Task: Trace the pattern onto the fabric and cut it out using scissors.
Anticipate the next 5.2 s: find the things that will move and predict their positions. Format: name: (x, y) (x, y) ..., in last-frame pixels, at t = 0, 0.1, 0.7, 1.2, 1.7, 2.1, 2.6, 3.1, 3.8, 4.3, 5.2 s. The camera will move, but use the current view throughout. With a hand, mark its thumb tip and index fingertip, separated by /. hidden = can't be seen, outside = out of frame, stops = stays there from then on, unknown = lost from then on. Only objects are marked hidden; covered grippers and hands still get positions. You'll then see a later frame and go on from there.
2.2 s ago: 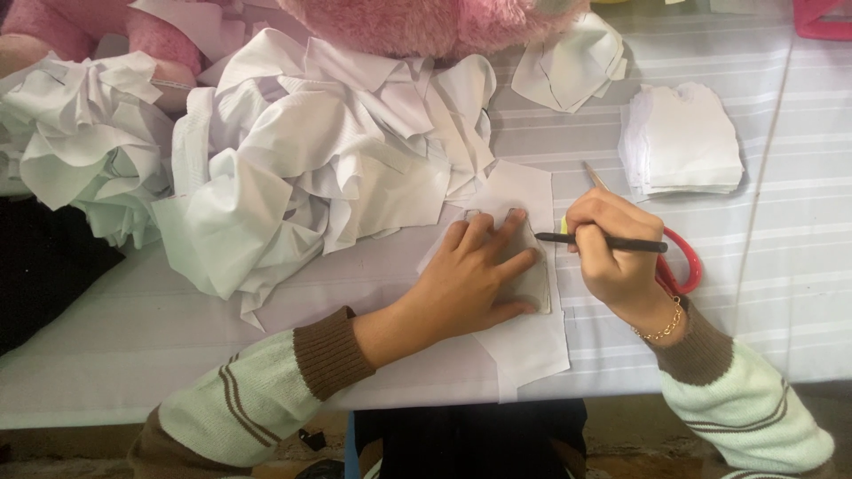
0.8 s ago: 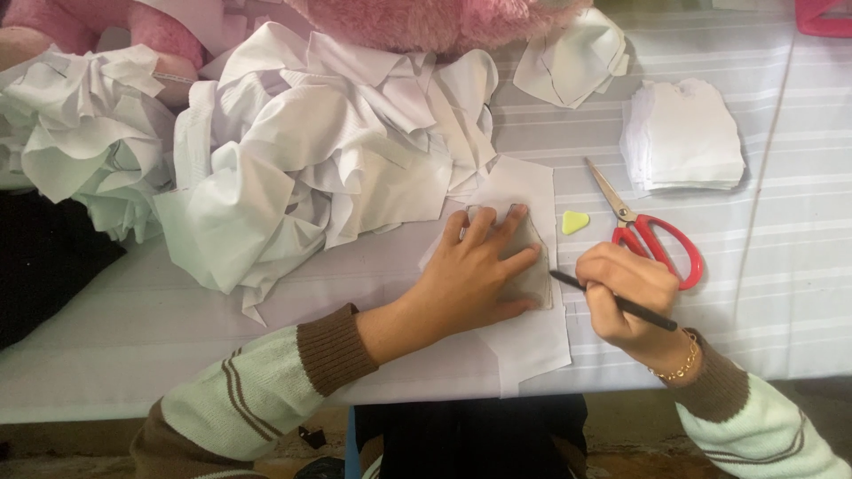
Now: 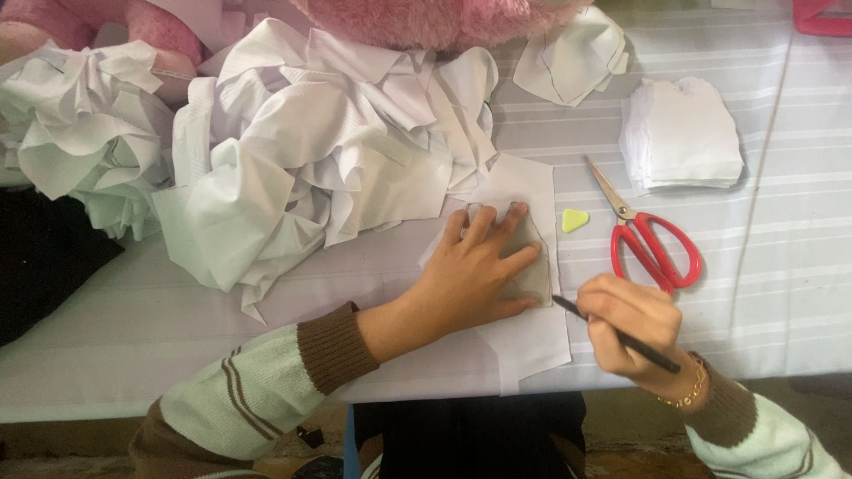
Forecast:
black pen: (616, 333) (616, 339) (636, 334) (599, 193) (586, 192) (590, 190) (587, 191) (589, 196) (572, 208) (570, 210) (554, 216)
left hand: (529, 305)/(535, 253) (529, 304)/(533, 254) (532, 303)/(529, 251) (526, 308)/(529, 257) (526, 311)/(529, 257) (528, 309)/(529, 257) (530, 309)/(529, 258) (532, 310)/(529, 257) (532, 311)/(527, 259) (529, 308)/(523, 260) (507, 295)/(518, 260)
right hand: (594, 303)/(572, 318) (601, 307)/(579, 324) (629, 309)/(605, 320) (584, 176)/(568, 194) (573, 176)/(557, 195) (578, 175)/(558, 194) (574, 176)/(554, 194) (576, 178)/(556, 197) (557, 192)/(538, 213) (551, 194)/(536, 215) (558, 220)/(531, 216)

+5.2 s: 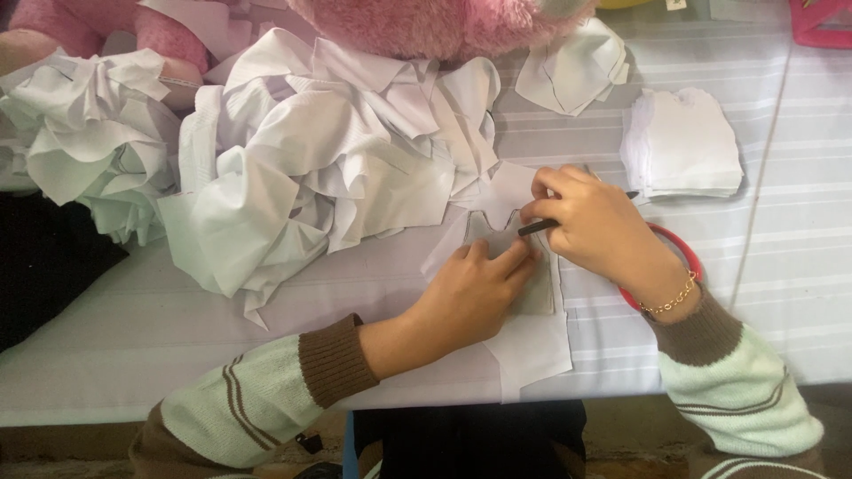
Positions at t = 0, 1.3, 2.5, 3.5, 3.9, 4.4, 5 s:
black pen: (556, 220) (556, 215) (558, 220) (572, 210) (557, 212) (572, 211) (545, 209)
left hand: (510, 298)/(521, 263) (508, 290)/(494, 253) stops
right hand: (561, 224)/(534, 220) (546, 195)/(529, 215) (546, 199)/(527, 224) (558, 192)/(539, 214) (544, 192)/(527, 217) (560, 193)/(541, 216) (531, 187)/(512, 210)

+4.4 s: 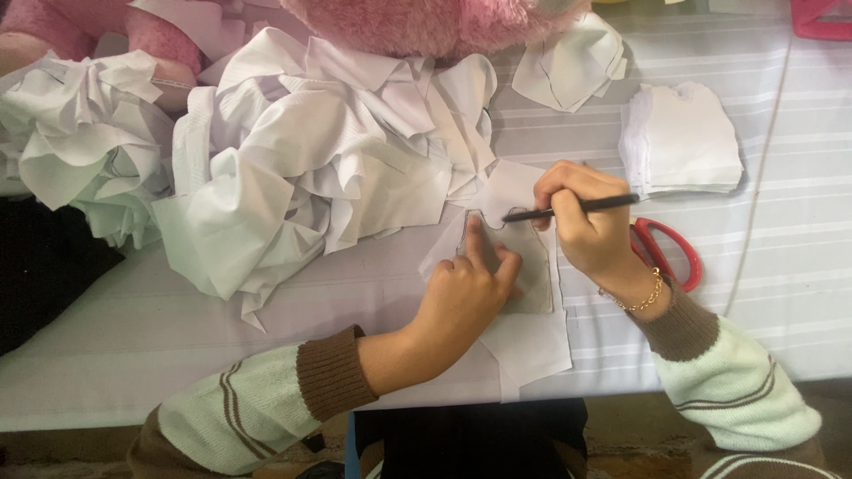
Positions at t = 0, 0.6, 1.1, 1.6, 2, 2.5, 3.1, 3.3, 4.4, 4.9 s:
black pen: (570, 209) (542, 207) (551, 202) (556, 202) (541, 213) (536, 217) (545, 201) (538, 201) (538, 217) (537, 218)
right hand: (557, 191)/(539, 215) (528, 186)/(509, 208) (541, 186)/(520, 204) (546, 182)/(525, 204) (525, 191)/(506, 215) (519, 195)/(505, 223) (510, 189)/(522, 192) (498, 184)/(518, 187) (496, 203)/(496, 215) (497, 202)/(498, 212)

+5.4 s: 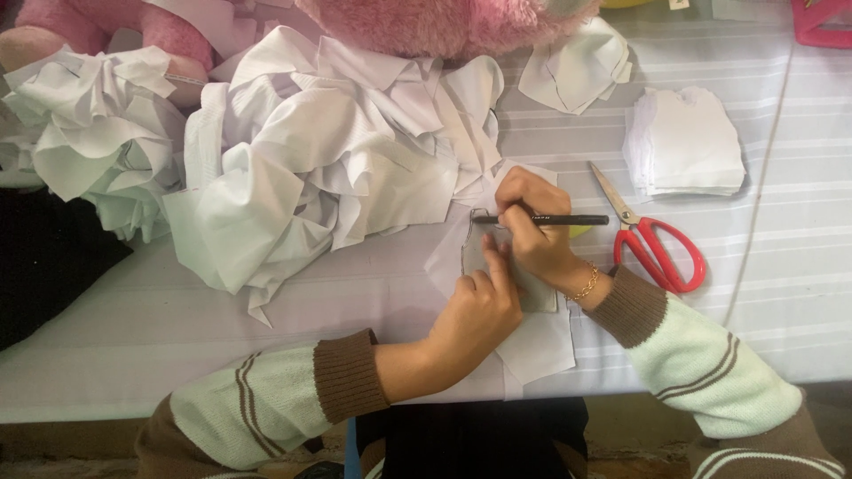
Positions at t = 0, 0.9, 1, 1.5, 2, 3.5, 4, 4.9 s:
black pen: (541, 220) (534, 229) (533, 230) (545, 211) (539, 209) (509, 266) (507, 270) (506, 294)
left hand: (515, 283)/(501, 253) (512, 287)/(490, 273) (514, 288)/(493, 271) (500, 274)/(498, 277) (501, 292)/(494, 264) (514, 306)/(518, 284) (513, 307)/(517, 284) (509, 308)/(525, 286)
right hand: (497, 208)/(499, 218) (490, 226)/(490, 236) (489, 227)/(489, 236) (504, 199)/(504, 207) (510, 202)/(505, 208) (488, 262)/(484, 271) (486, 265)/(483, 278) (476, 289)/(479, 301)

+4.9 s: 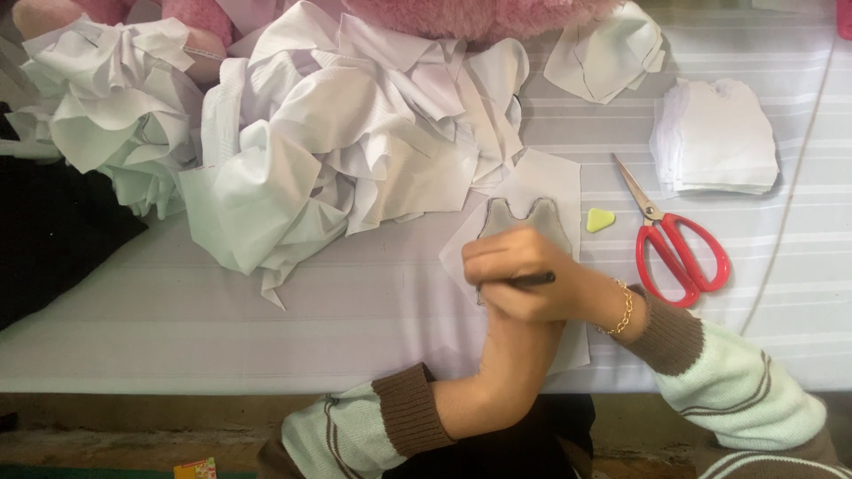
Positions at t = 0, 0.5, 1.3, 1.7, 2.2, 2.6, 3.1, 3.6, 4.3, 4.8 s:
black pen: (524, 281) (520, 278) (650, 240) (675, 365) (576, 356) (569, 354) (591, 357) (598, 351) (641, 339) (656, 337)
left hand: (523, 297)/(540, 275) (521, 300)/(540, 284) (503, 272)/(514, 279) (470, 273)/(501, 287) (492, 289)/(509, 266) (494, 292)/(530, 269) (492, 299)/(544, 268) (492, 297)/(545, 267) (493, 295)/(547, 268) (494, 295)/(550, 278)
right hand: (493, 275)/(496, 287) (485, 287)/(496, 292) (588, 203)/(580, 221) (632, 336)/(633, 343) (547, 330)/(542, 339) (552, 327)/(543, 339) (561, 322)/(555, 348) (568, 318)/(560, 342) (591, 309)/(590, 331) (600, 307)/(601, 329)

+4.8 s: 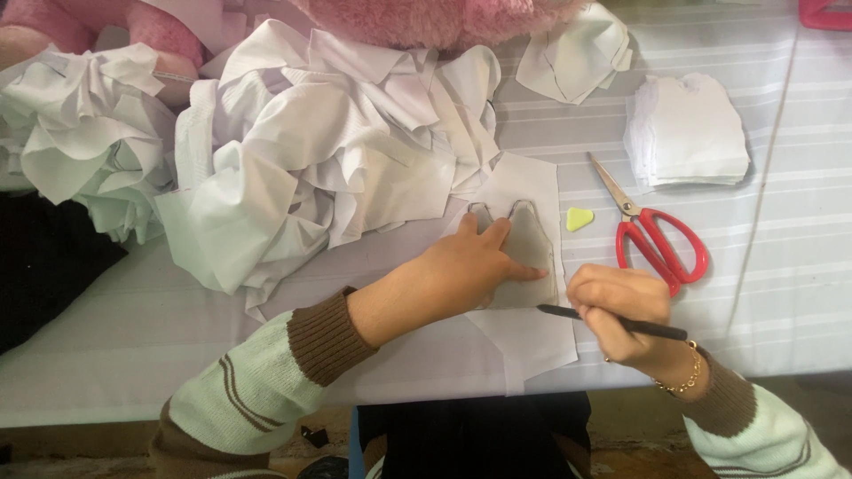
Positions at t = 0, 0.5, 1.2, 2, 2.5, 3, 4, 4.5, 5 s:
black pen: (612, 321) (623, 323) (630, 199) (559, 152) stops
grey vest-shaped pattern template: (516, 261) (516, 261) (516, 261) (511, 265) (552, 129) (494, 283) stops
white fabric piece with traced outline: (520, 326) (520, 326) (520, 326) (508, 333) (499, 283) (459, 354) (461, 98) (520, 231) (510, 219)
left hand: (475, 293)/(528, 272) (476, 294)/(528, 274) (473, 276)/(533, 266) (433, 251)/(427, 231) (451, 242)/(440, 231) (472, 298)/(478, 305) (449, 136)/(485, 101) (504, 189)/(513, 140) (483, 170)/(518, 152)
right hand: (575, 297)/(577, 319) (584, 298)/(583, 319) (601, 180)/(611, 183) (544, 226)/(550, 210) (624, 135)/(636, 128) (538, 204)/(535, 196) (507, 235)/(513, 217) (534, 227)/(527, 202) (535, 214)/(519, 193)

